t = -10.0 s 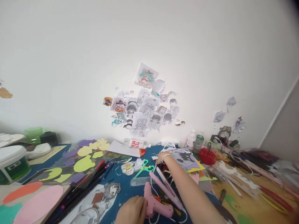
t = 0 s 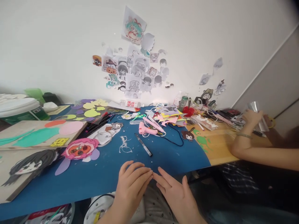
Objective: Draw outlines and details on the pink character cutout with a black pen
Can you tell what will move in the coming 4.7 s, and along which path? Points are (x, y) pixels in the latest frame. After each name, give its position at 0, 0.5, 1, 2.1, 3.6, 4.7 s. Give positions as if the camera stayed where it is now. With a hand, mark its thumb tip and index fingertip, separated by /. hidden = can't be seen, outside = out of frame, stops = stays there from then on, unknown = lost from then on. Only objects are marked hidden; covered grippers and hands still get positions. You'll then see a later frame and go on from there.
left hand: (148, 175)/(151, 173) (153, 174)/(150, 170) (151, 173)/(147, 178) (146, 175)/(143, 187) (139, 173)/(135, 185) (136, 169)/(134, 176)
right hand: (182, 173)/(153, 168) (171, 181)/(151, 172) (158, 207)/(154, 174) outside/(145, 184) (153, 209)/(147, 173) (149, 184)/(140, 165)

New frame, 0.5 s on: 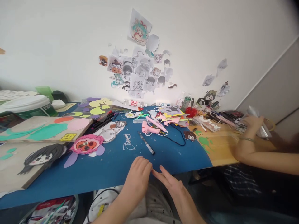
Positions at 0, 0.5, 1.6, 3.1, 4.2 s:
left hand: (155, 170)/(153, 166) (153, 170)/(149, 174) (149, 171)/(146, 183) (141, 170)/(137, 181) (139, 166)/(137, 172)
right hand: (173, 177)/(154, 169) (161, 200)/(157, 170) (146, 223)/(148, 180) (155, 202)/(150, 169) (153, 179)/(143, 162)

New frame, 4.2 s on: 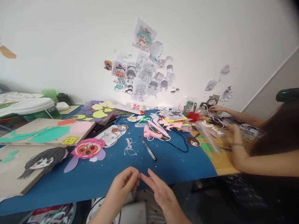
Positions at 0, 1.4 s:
left hand: (141, 172)/(138, 179) (132, 169)/(129, 175)
right hand: (155, 189)/(145, 169) (138, 191)/(134, 168)

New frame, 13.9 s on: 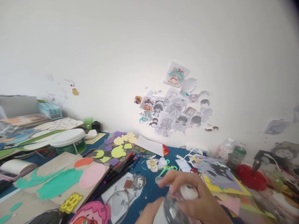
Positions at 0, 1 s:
left hand: (178, 217)/(176, 206) (179, 221)/(173, 195)
right hand: (175, 207)/(168, 202) (167, 196)/(165, 186)

